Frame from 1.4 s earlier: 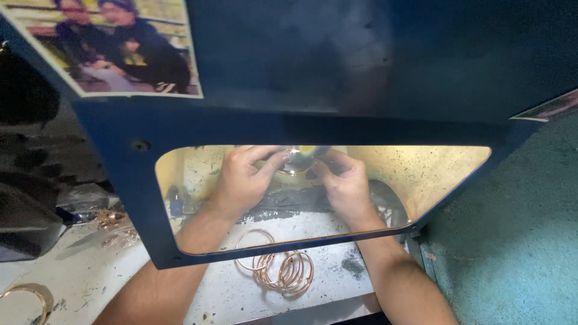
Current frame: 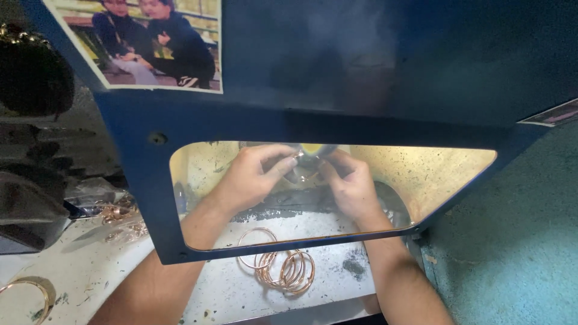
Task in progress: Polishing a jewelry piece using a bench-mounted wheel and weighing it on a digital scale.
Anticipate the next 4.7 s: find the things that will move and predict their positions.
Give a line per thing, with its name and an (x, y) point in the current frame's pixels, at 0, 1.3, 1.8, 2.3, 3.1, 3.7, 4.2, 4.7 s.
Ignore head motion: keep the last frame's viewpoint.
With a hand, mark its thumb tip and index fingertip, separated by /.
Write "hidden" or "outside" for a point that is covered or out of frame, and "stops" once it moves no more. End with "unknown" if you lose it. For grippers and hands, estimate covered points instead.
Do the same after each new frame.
shiny rose-gold bangle: (306, 166) (307, 165) (301, 163) (302, 163) (297, 160) (296, 160) (303, 162) (302, 163)
left hand: (296, 162)/(307, 156) (296, 160)/(306, 160) (286, 154)/(297, 151) (286, 155)/(300, 152) (281, 156)/(291, 149) (281, 150)/(289, 143) (292, 163)/(303, 161) (290, 151)/(301, 150)
right hand: (316, 161)/(309, 152) (320, 155)/(313, 163) (308, 159)/(297, 156) (313, 158)/(301, 155) (309, 161)/(301, 157) (304, 162)/(295, 158) (313, 164)/(306, 158) (311, 160)/(303, 150)

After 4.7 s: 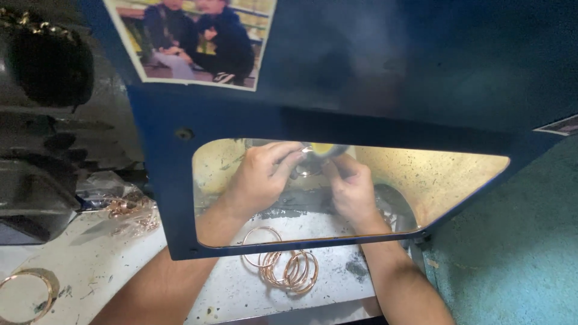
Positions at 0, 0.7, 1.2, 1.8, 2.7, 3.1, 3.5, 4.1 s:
left hand: (301, 151)/(311, 150) (301, 151)/(306, 144) (298, 150)/(305, 146) (303, 173)/(309, 165) (303, 181)/(309, 166) (287, 168)/(290, 146) (301, 170)/(307, 161) (303, 164)/(302, 153)
right hand: (320, 160)/(312, 150) (318, 165)/(311, 157) (319, 163)/(310, 161) (319, 165)/(332, 164) (305, 171)/(314, 159) (318, 170)/(318, 165) (319, 172)/(318, 161) (310, 163)/(306, 162)

